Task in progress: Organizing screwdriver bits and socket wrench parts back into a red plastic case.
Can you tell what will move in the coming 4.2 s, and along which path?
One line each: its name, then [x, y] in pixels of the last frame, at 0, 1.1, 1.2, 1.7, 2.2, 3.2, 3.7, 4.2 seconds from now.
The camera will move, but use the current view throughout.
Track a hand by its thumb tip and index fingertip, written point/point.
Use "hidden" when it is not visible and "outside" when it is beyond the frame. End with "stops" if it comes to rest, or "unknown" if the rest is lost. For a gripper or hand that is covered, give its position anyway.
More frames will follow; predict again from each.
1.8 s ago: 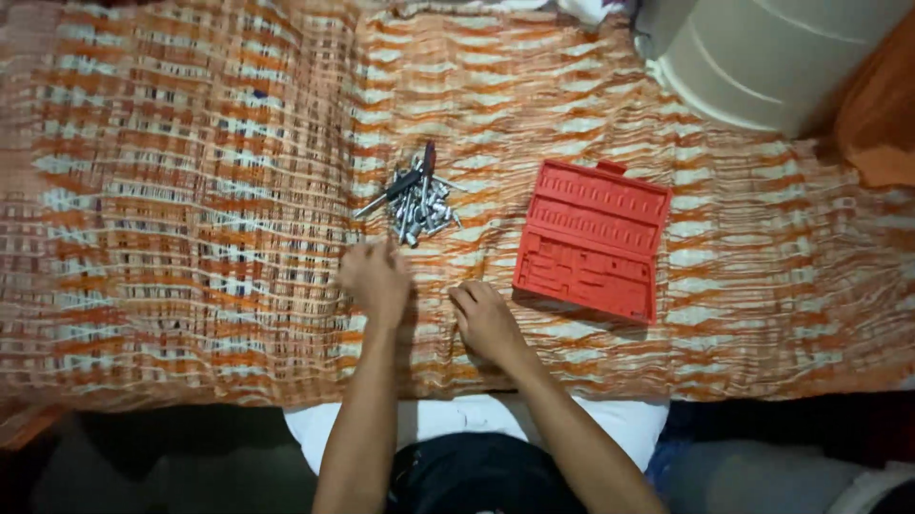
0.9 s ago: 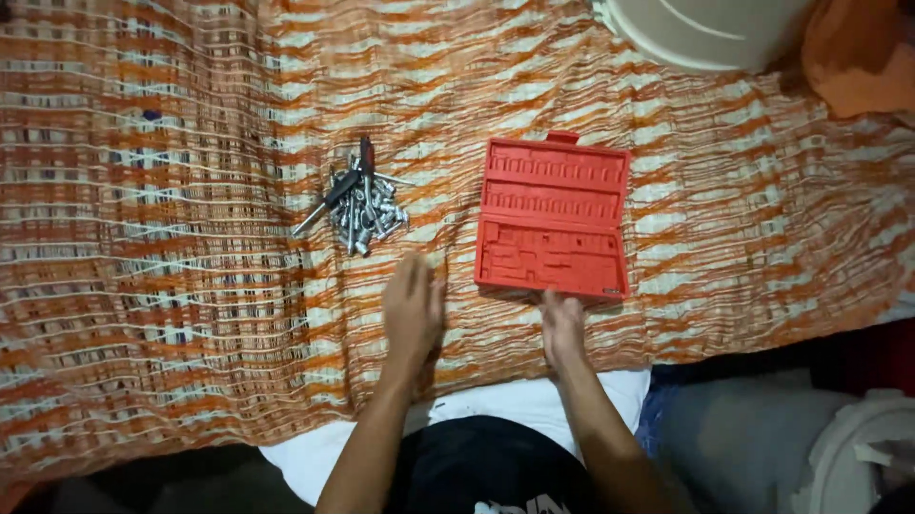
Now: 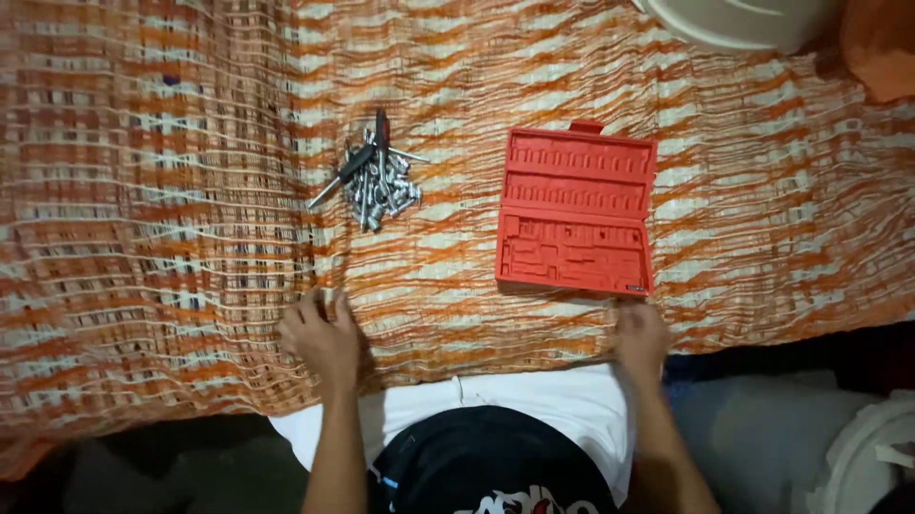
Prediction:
red plastic case: [578, 211] [574, 148] [567, 150] [565, 150] [558, 144] stops
left hand: [341, 296]/[322, 290] [506, 229]/[489, 190] [506, 229]/[489, 192] [416, 196]/[404, 188] [412, 199]/[419, 191] [377, 256]/[366, 247] [373, 269]/[358, 257] [374, 269]/[356, 257]
right hand: [630, 304]/[631, 299] [537, 182]/[571, 126] [535, 188]/[572, 137] [529, 200]/[553, 154] [497, 270]/[504, 242] [387, 193]/[384, 182] [378, 176]/[368, 162] [386, 192]/[381, 186]

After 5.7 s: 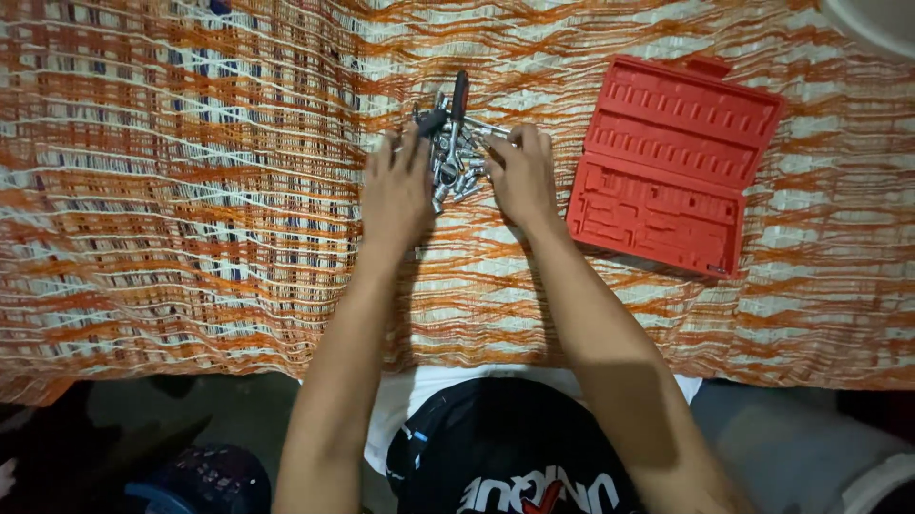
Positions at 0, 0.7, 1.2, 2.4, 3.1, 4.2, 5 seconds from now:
black-handled screwdriver: [422, 134] [389, 108] [389, 108] [389, 108] [395, 106] [391, 94] [391, 94]
small silver bit socket: hidden hidden [446, 264] [417, 276] [436, 270] stops
left hand: [424, 169]/[418, 139] [411, 231]/[413, 214] [428, 280]/[424, 253] [414, 265]/[404, 240] [407, 134]/[408, 112] [467, 158]/[470, 140] [408, 160]/[412, 141]
right hand: [487, 162]/[485, 138] [470, 159]/[479, 153] [461, 250]/[457, 242] [435, 282]/[432, 245] [479, 243]/[479, 216] stops

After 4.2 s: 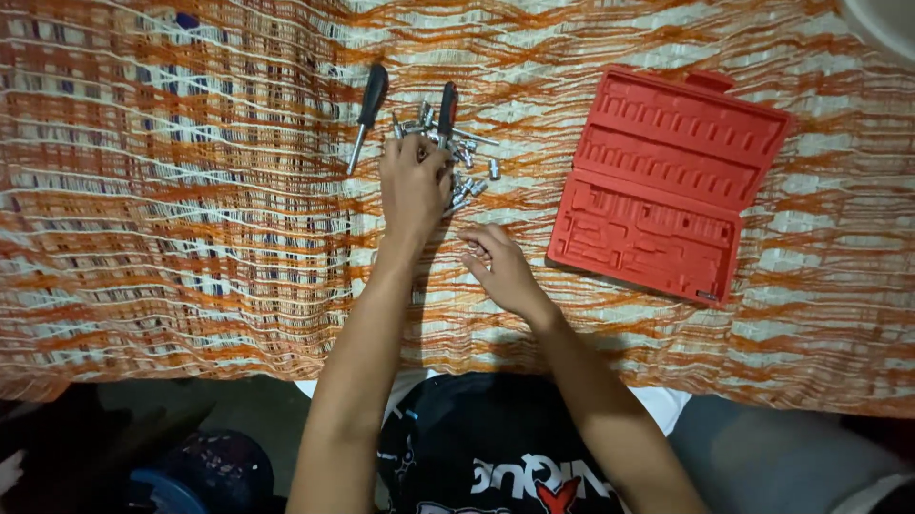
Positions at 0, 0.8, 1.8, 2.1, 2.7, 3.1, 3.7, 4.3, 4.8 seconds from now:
ratchet with red and black handle: [445, 130] [445, 130] [445, 130] [445, 130] [445, 130] [445, 130] [445, 130] [445, 130] [421, 143]
small silver bit socket: hidden hidden hidden hidden [423, 284] [414, 288] [401, 293] stops
left hand: [446, 175]/[448, 158] [385, 178]/[389, 160] [373, 189]/[370, 178] [405, 164]/[403, 153] [422, 272]/[423, 268] [409, 291]/[412, 265] [409, 301]/[411, 265] [402, 254]/[395, 236] [414, 202]/[397, 180]
right hand: [462, 258]/[460, 235] [463, 253]/[460, 235] [462, 249]/[459, 232] [463, 249]/[460, 232] [463, 248]/[460, 231] [450, 269]/[444, 245] [429, 290]/[420, 263] [450, 261]/[447, 242] [442, 188]/[417, 156]

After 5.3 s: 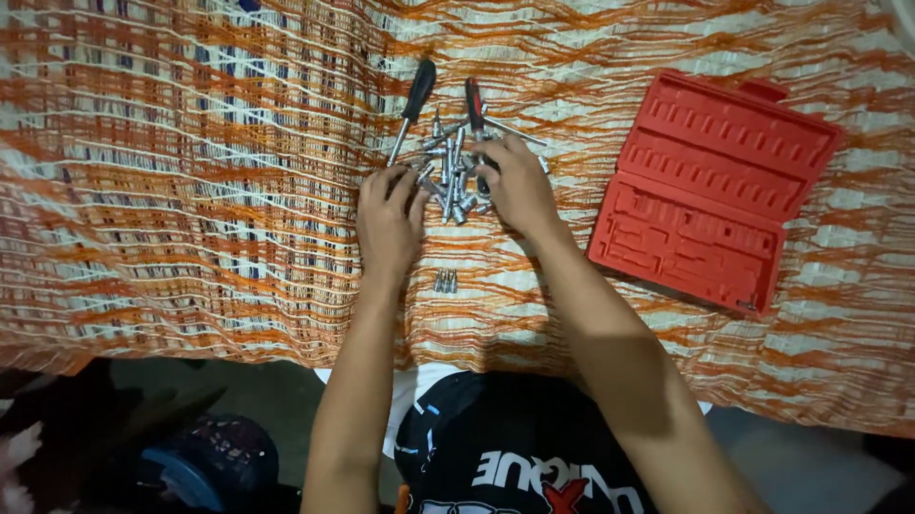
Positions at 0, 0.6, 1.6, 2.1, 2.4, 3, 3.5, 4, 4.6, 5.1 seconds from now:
ratchet with red and black handle: [478, 130] [545, 126] [541, 148] stops
silver flexible extension bar: hidden [465, 177] [465, 177] [465, 177] [465, 177] [483, 168] [496, 188] stops
left hand: [425, 195]/[413, 172] [452, 175]/[454, 164] [431, 176]/[427, 166] [415, 197]/[405, 173] [415, 229]/[402, 202] [418, 232]/[405, 197] [420, 230]/[406, 198] [418, 226]/[406, 192] [478, 253]/[474, 222] [486, 258]/[489, 226]
right hand: [474, 172]/[473, 154] [527, 160]/[529, 146] [535, 189]/[526, 167] [536, 182]/[530, 148] [496, 174]/[478, 152] [509, 212]/[500, 201] [469, 219]/[478, 186] [465, 306]/[466, 273] [518, 307]/[527, 275] [517, 309]/[525, 277]

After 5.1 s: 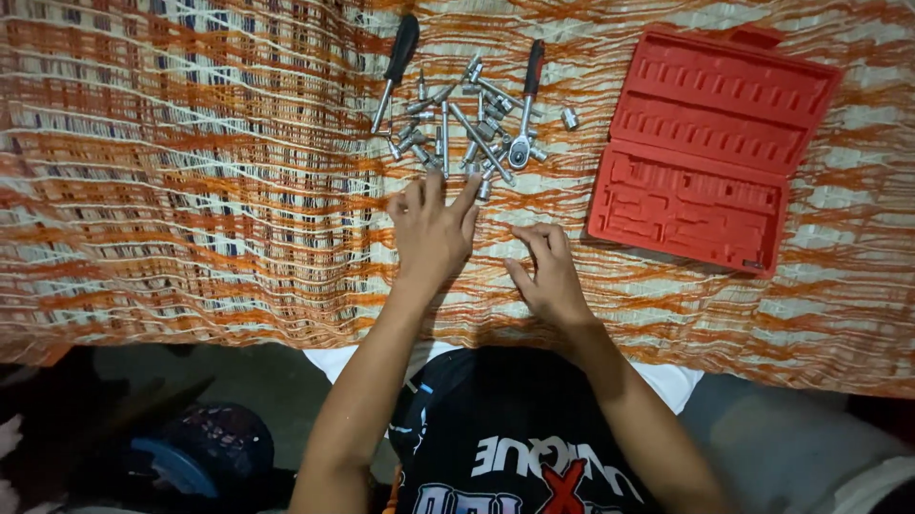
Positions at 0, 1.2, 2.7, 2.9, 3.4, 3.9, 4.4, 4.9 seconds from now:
left hand: [474, 210]/[475, 176] [483, 159]/[478, 163] [467, 260]/[457, 261] [423, 223]/[413, 221] [397, 178]/[395, 151] [397, 175]/[398, 153] [421, 179]/[428, 145] [428, 179]/[434, 164]
right hand: [507, 263]/[515, 229] [502, 266]/[510, 234] [474, 260]/[479, 222] [471, 262]/[472, 225] [474, 265]/[472, 233] stops

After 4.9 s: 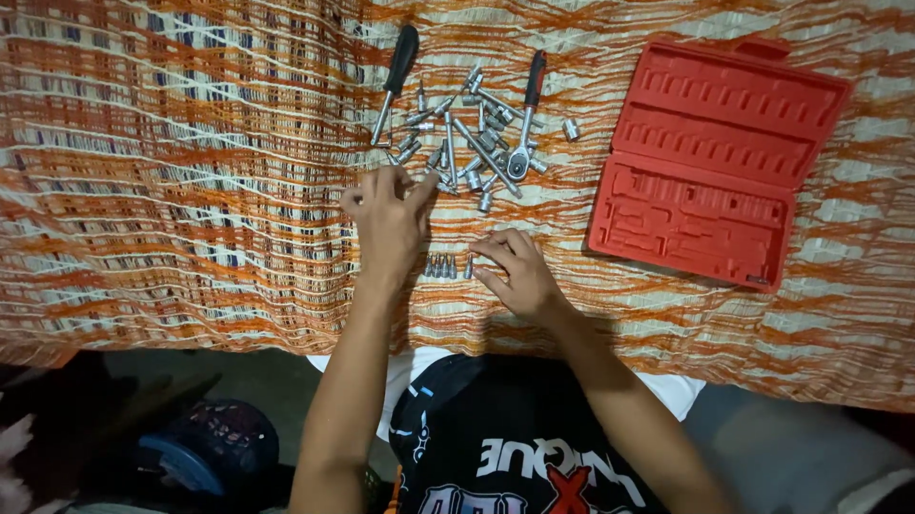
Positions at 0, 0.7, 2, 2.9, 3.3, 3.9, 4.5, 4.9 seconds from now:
ratchet with red and black handle: [529, 109] [529, 109] [529, 109] [525, 114] [533, 117] [551, 123] stops
left hand: [426, 192]/[433, 178] [430, 204]/[436, 196] [492, 180]/[482, 139] [462, 200]/[462, 163] [464, 200]/[464, 165] [481, 217]/[481, 167] [533, 249]/[555, 208] [487, 216]/[493, 174]
right hand: [476, 274]/[473, 248] [475, 276]/[472, 250] [475, 278]/[470, 252] [502, 149]/[507, 132] [505, 155]/[516, 122] [591, 160]/[583, 142] [567, 175]/[556, 161] [562, 181]/[556, 163]

